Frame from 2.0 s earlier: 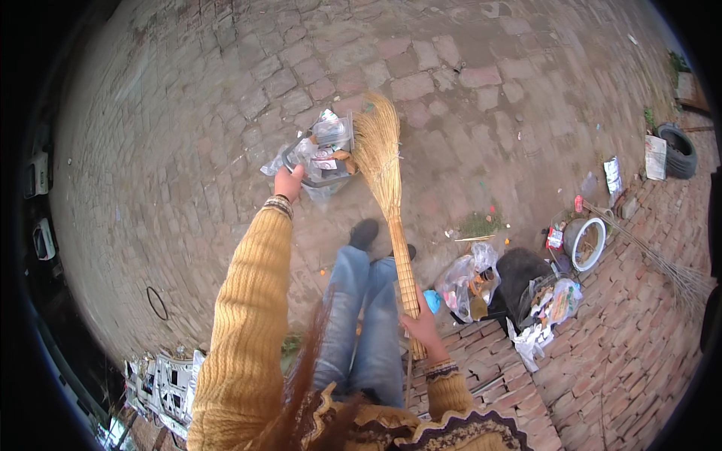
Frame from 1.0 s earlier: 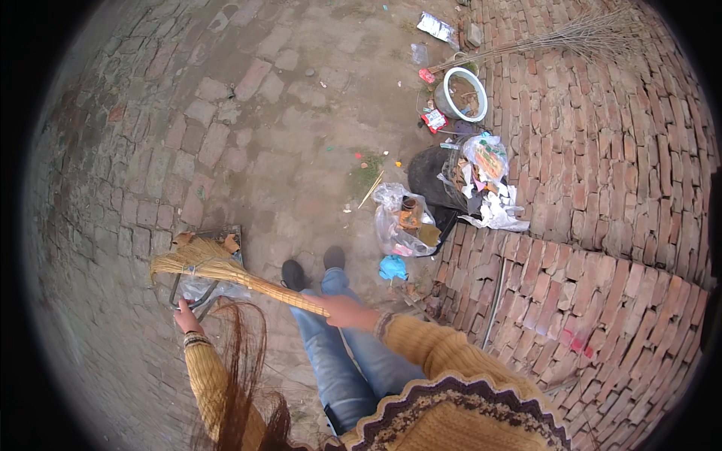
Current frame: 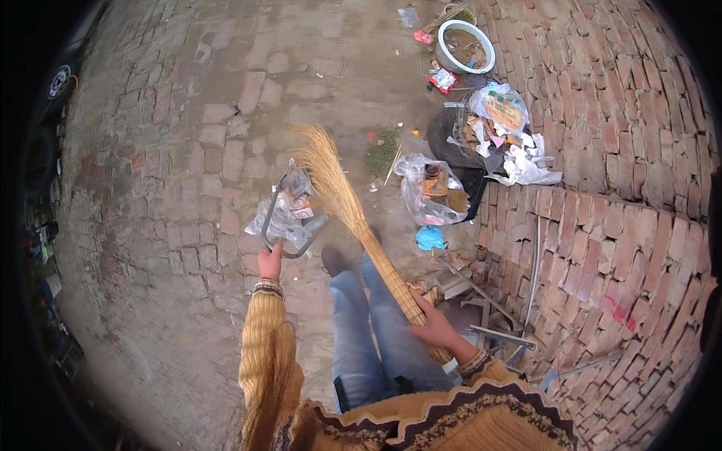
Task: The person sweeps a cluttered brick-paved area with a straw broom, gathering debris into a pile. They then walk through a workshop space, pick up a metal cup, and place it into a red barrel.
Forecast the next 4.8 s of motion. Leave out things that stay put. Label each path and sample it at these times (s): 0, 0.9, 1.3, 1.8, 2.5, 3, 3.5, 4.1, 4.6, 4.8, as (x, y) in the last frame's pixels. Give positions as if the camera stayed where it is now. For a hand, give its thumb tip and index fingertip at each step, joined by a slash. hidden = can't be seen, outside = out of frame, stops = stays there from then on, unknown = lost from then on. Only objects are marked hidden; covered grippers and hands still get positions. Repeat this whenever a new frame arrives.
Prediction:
straw hand broom: (354, 221) (376, 203) hidden hidden hidden (385, 231) (391, 200) (406, 135) (445, 81) (430, 99)
metal dustpan with loop handle: (293, 210) (305, 200) stops
red and white snack packet: (442, 79) (442, 79) (442, 79) (442, 79) (442, 79) (442, 79) (442, 79) (442, 79) (428, 84) (421, 87)
left hand: (278, 244)/(279, 249) (285, 237)/(270, 235) (313, 344)/(316, 342) (386, 386)/(394, 384) (303, 390)/(308, 390) (314, 376)/(318, 372) (322, 366)/(324, 364) (323, 349)/(325, 349) (334, 334)/(339, 335) (314, 327)/(320, 328)
right hand: (410, 329)/(413, 291) (421, 304)/(425, 269) (383, 243)/(378, 215) (267, 341)/(257, 326) (259, 332)/(257, 322) (349, 248)/(354, 248) (410, 266)/(411, 247) (425, 227)/(433, 197) (433, 127)/(444, 111) (440, 165)/(445, 138)

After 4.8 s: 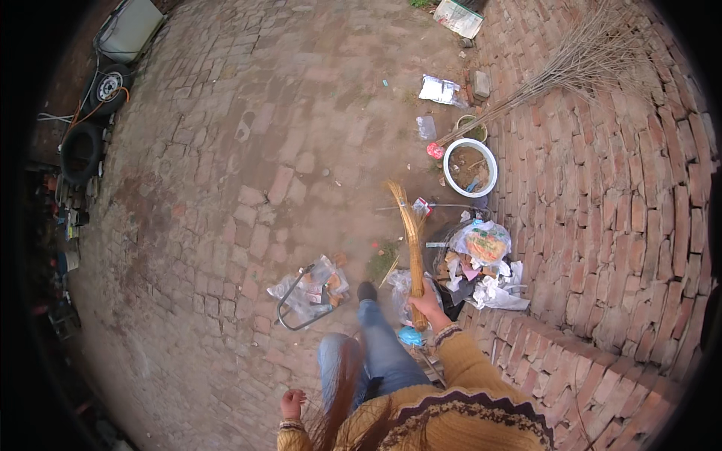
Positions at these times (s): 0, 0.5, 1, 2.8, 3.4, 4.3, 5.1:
straw hand broom: (414, 239) (415, 192) (410, 158) (398, 40) (441, 48) (409, 85) (387, 99)
red and white snack packet: (422, 207) (367, 244) stops
left hand: (296, 390)/(300, 391) (269, 328)/(273, 332) outside unknown
right hand: (410, 297)/(421, 273) (420, 284)/(435, 257) (379, 213)/(394, 208) (344, 31)/(364, 44) (409, 56)/(421, 60) (344, 82)/(354, 97) (317, 78)/(311, 89)

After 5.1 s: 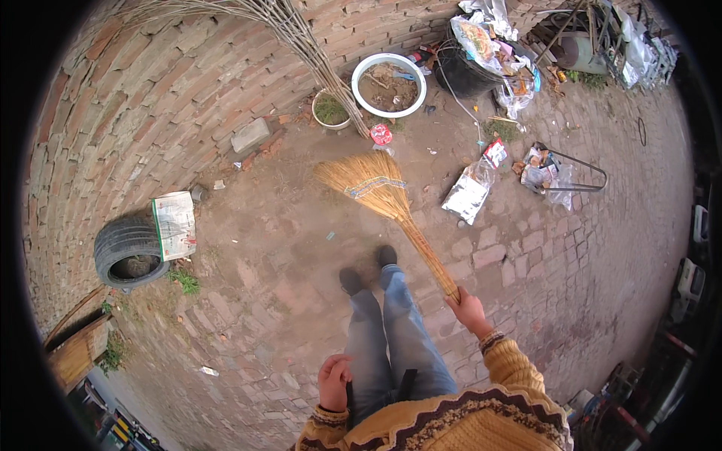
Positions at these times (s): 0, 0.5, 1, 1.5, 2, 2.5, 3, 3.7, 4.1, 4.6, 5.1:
straw hand broom: (399, 214) (423, 214) (390, 226) (440, 215) (429, 242) (469, 258) (456, 237) (475, 216) (402, 217) (485, 208) (461, 195)
small clear plastic tray: (382, 160) (391, 160) (387, 172) (401, 164) (415, 167) stops
left hand: (342, 361)/(349, 359) (330, 360)/(335, 359) (337, 359)/(343, 357) (333, 358)/(339, 356) (335, 360)/(342, 356) (355, 343)/(360, 341) (459, 314)/(462, 313) (470, 302)/(472, 301) (447, 292)/(452, 292) (455, 289)/(459, 292) (454, 287)/(458, 287)
right hand: (448, 298)/(459, 293) (447, 282)/(458, 286) (426, 312)/(435, 317) (466, 292)/(473, 298) (452, 342)/(457, 345) (478, 334)/(485, 334) (481, 326)/(484, 326) (484, 315)/(482, 319) (435, 292)/(426, 290) (504, 298)/(500, 282) (466, 268)/(458, 270)

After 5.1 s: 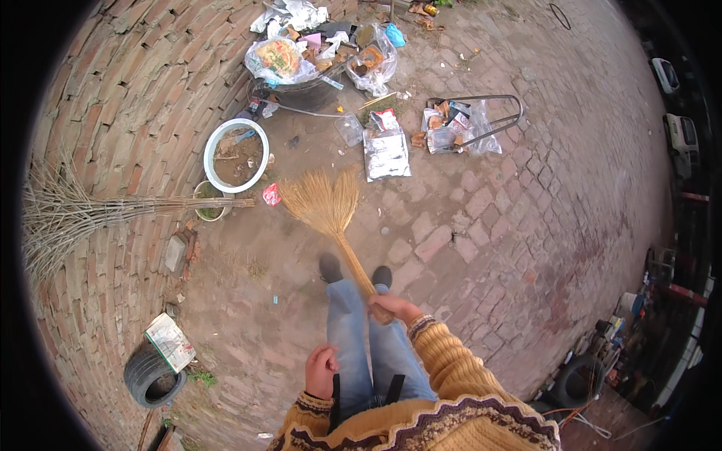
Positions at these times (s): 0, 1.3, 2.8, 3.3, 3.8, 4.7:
straw hand broom: (336, 231) (359, 165) (446, 86) (428, 14) (452, 64) (474, 113)
crumpled blue plastic bag: (395, 35) (395, 35) (395, 35) (391, 33) (410, 71) (400, 91)
left hand: (329, 351)/(334, 349) (398, 246)/(403, 246) (399, 176)/(406, 177) (388, 193)/(395, 195) (391, 185)/(398, 186) (424, 202)/(431, 204)
right hand: (371, 302)/(367, 305) (417, 229)/(421, 232) (521, 164)/(499, 164) (452, 53)/(452, 57) (503, 120)/(501, 100) (519, 218)/(519, 200)

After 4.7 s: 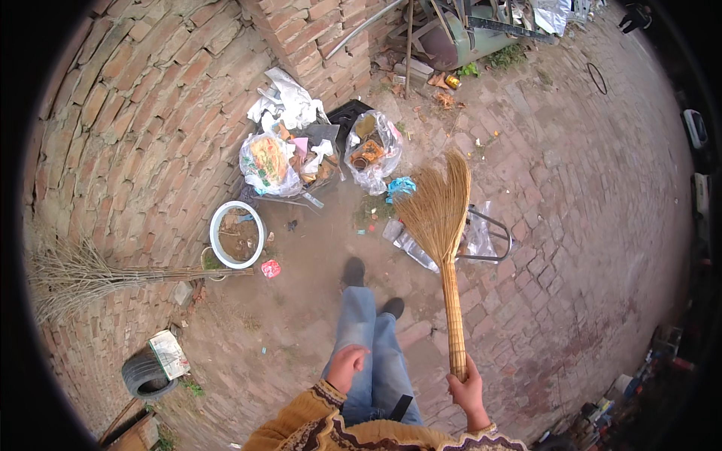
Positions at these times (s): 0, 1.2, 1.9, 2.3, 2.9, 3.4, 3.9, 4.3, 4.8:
straw hand broom: (446, 257) (452, 274) (442, 225) (432, 206) (437, 206) (436, 215) (439, 221) (439, 218) (407, 191)
left hand: (360, 352)/(366, 354) (359, 333)/(360, 335) (358, 226)/(356, 229) (354, 209)/(355, 212) (364, 187)/(362, 189) (380, 180)/(378, 184) (380, 179)/(378, 182) (377, 202)/(377, 204) (312, 273)/(312, 279)
right hand: (450, 377)/(463, 355) (438, 385)/(451, 366) (419, 336)/(422, 328) (421, 283)/(418, 282) (416, 287)/(418, 286) (418, 315)/(424, 310) (416, 317)/(423, 311) (410, 317)/(429, 308) (371, 312)/(398, 294)

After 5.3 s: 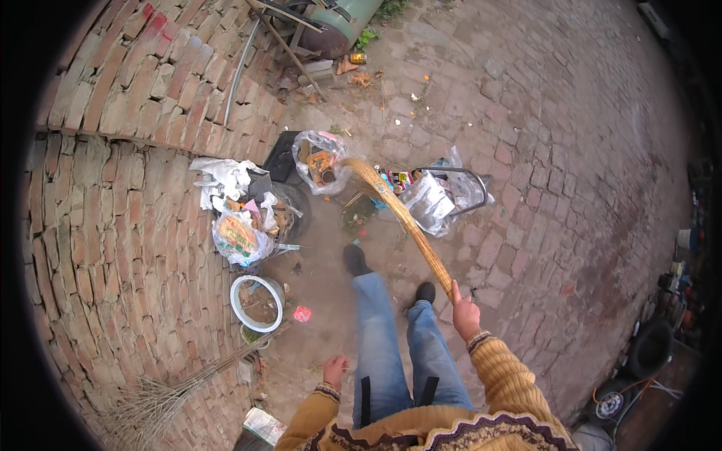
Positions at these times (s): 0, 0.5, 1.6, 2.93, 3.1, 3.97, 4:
straw hand broom: (397, 207) (454, 220) (377, 270) (361, 250) (381, 255) (404, 256) (409, 257)
crumpled blue plastic bag: (381, 192) (403, 208) (383, 198) (382, 154) stops
left hand: (342, 356)/(344, 358) (355, 379)/(359, 381) (368, 388)/(372, 389) (368, 384)/(372, 385) stops
right hand: (459, 307)/(457, 280) (524, 291)/(516, 267) (414, 339)/(412, 334) (417, 291)/(416, 292) (441, 300)/(437, 301) (446, 317)/(443, 313) (451, 319)/(447, 314)

